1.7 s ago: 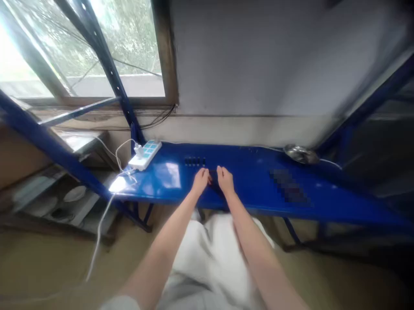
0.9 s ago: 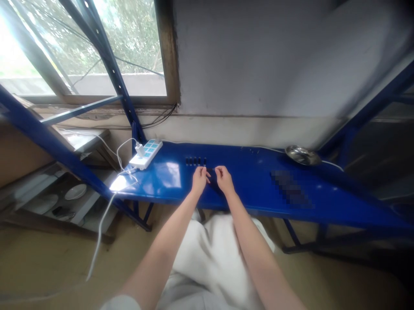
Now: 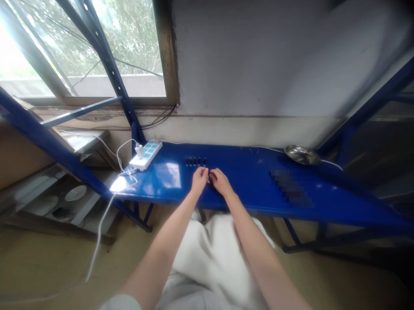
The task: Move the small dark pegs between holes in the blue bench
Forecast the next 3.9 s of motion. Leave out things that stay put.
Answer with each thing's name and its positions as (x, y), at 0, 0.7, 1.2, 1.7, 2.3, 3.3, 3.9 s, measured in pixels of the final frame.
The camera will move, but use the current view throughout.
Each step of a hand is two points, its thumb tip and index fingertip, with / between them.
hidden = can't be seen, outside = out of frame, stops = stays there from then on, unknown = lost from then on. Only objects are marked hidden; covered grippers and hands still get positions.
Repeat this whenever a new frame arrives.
dark pen-shaped peg: (209, 175) (230, 157) stops
dark pen-shaped peg: (205, 160) (205, 160) (205, 160) (205, 160) (205, 160) (204, 166) (210, 173)
left hand: (208, 170)/(208, 172) (207, 171)/(208, 173) (208, 171)/(210, 174) (208, 171)/(210, 174) (207, 171)/(208, 173) (205, 169)/(203, 165) (209, 171)/(210, 172)
right hand: (211, 174)/(208, 176) (228, 159)/(229, 160) (229, 159)/(230, 159) (232, 160)/(230, 159) (232, 162)/(234, 160) (207, 166)/(207, 166) (218, 173)/(214, 172)

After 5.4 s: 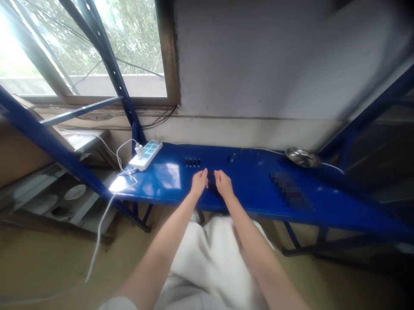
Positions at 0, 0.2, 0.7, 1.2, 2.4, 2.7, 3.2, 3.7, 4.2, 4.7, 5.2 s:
dark pen-shaped peg: (210, 176) (210, 176) (208, 174) (202, 173) (209, 176) (222, 171) (229, 162) stops
small clear cap: hidden hidden (219, 172) (216, 169) hidden hidden hidden hidden hidden (233, 160) (233, 160)
left hand: (207, 169)/(206, 180) (207, 169)/(206, 179) (211, 172)/(211, 172) (205, 169)/(205, 176) (208, 171)/(209, 172) (206, 171)/(206, 171) (208, 172)/(209, 174) stops
right hand: (216, 172)/(215, 180) (216, 172)/(215, 180) (219, 171)/(218, 178) (224, 169)/(221, 175) (209, 178)/(208, 179) (217, 169)/(219, 171) (228, 164)/(228, 165) (228, 164)/(229, 165) (231, 164)/(231, 164) (231, 164)/(232, 165) (233, 165)/(234, 163)

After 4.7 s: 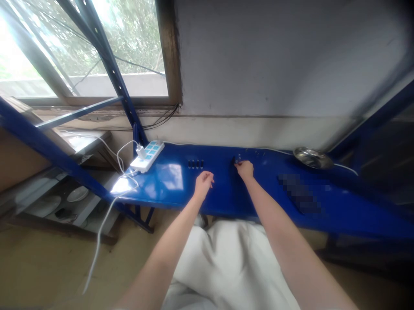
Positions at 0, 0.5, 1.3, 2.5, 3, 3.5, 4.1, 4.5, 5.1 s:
dark pen-shaped peg: (202, 163) (202, 163) (203, 162) (209, 159) (211, 160) (214, 160) (215, 162) (214, 163) (205, 161)
small clear cap: (202, 168) (202, 168) hidden (211, 162) (223, 160) hidden hidden hidden (220, 161)
left hand: (213, 175)/(214, 177) (211, 177)/(213, 176) (205, 159)/(207, 155) (210, 158)/(210, 160) (212, 160)/(214, 157) (210, 161)/(212, 157) (210, 160)/(212, 163) (207, 157)/(206, 172) (209, 157)/(208, 158)
right hand: (236, 165)/(236, 166) (238, 167)/(239, 164) (234, 173)/(231, 168) (234, 173)/(231, 169) (236, 157)/(226, 170) (225, 152)/(226, 168) (226, 155)/(226, 170) (226, 158)/(225, 173) (225, 158)/(223, 168)

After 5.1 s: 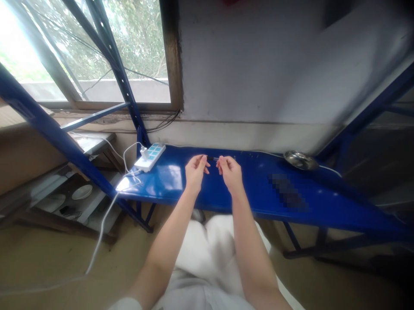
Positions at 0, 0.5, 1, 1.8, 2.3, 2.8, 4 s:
dark pen-shaped peg: (203, 160) (200, 161) (206, 161) (212, 162) (233, 167) (231, 166) (229, 166)
small clear cap: (216, 159) (212, 162) (208, 156) hidden hidden hidden (234, 166)
left hand: (207, 156)/(206, 157) (203, 156)/(201, 158) (209, 161)/(208, 161) (208, 163)/(211, 159) (201, 174)/(203, 173) (200, 176)/(203, 176) (198, 176)/(197, 168)
right hand: (220, 157)/(218, 166) (214, 165)/(214, 166) (210, 163)/(211, 164) (210, 166)/(213, 168) (231, 166)/(233, 169) (229, 167)/(230, 169) (232, 171)/(233, 169)

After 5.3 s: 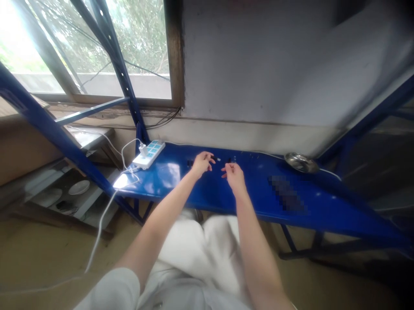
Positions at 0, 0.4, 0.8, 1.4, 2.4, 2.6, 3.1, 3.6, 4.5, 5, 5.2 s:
dark pen-shaped peg: (210, 158) (213, 160) (212, 163) (211, 161) (188, 157) (193, 159) (223, 166) (227, 168) stops
small clear cap: (219, 159) (222, 161) (221, 161) (220, 161) (218, 153) (231, 153) (248, 167) (235, 170) stops
left hand: (209, 156)/(213, 157) (212, 159)/(216, 158) (207, 158)/(211, 158) (207, 157)/(207, 163) (193, 151)/(191, 154) (200, 154)/(197, 156) (229, 169)/(225, 166) (228, 170)/(228, 169) (226, 169)/(223, 164) (194, 162)/(195, 157) (192, 164)/(193, 161)
right hand: (226, 162)/(225, 167) (228, 155)/(222, 170) (220, 157)/(219, 170) (222, 160)/(221, 165) (223, 158)/(222, 158) (230, 159)/(230, 160) (244, 169)/(244, 169) (234, 172)/(234, 173) (233, 176)/(236, 174) (226, 171)/(226, 172) (218, 171)/(217, 172)

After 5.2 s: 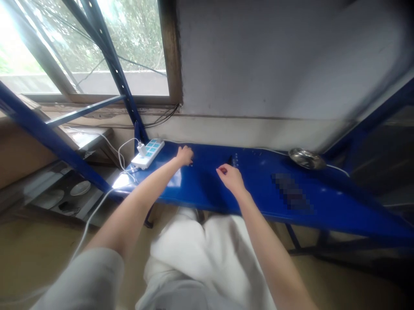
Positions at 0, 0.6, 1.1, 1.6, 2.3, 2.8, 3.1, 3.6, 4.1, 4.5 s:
dark pen-shaped peg: (191, 158) (210, 152) (194, 161) (184, 156) (223, 169) (228, 171) stops
dark pen-shaped peg: (188, 161) (188, 161) (188, 161) (188, 161) (188, 161) (188, 161) (188, 161) (193, 162) (199, 162) (193, 167)
small clear cap: hidden hidden (207, 159) (217, 153) (236, 173) stops
small clear cap: (188, 166) (188, 166) (188, 166) (188, 166) (188, 166) (188, 166) (188, 166) (195, 164) (204, 163) (199, 168)
left hand: (192, 163)/(192, 160) (216, 155)/(217, 153) (198, 157)/(198, 161) (190, 153)/(188, 152) (227, 171)/(224, 169) (230, 173)/(228, 174) (230, 173)/(226, 171) (193, 157)/(191, 157) (197, 157)/(200, 162) (193, 160)/(196, 167)
right hand: (218, 170)/(217, 171) (225, 152)/(219, 165) (210, 154)/(212, 168) (216, 160)/(216, 160) (235, 174)/(236, 176) (234, 174)/(235, 176) (233, 176)/(235, 176) (230, 165)/(231, 169) (210, 160)/(210, 170) (199, 167)/(201, 173)

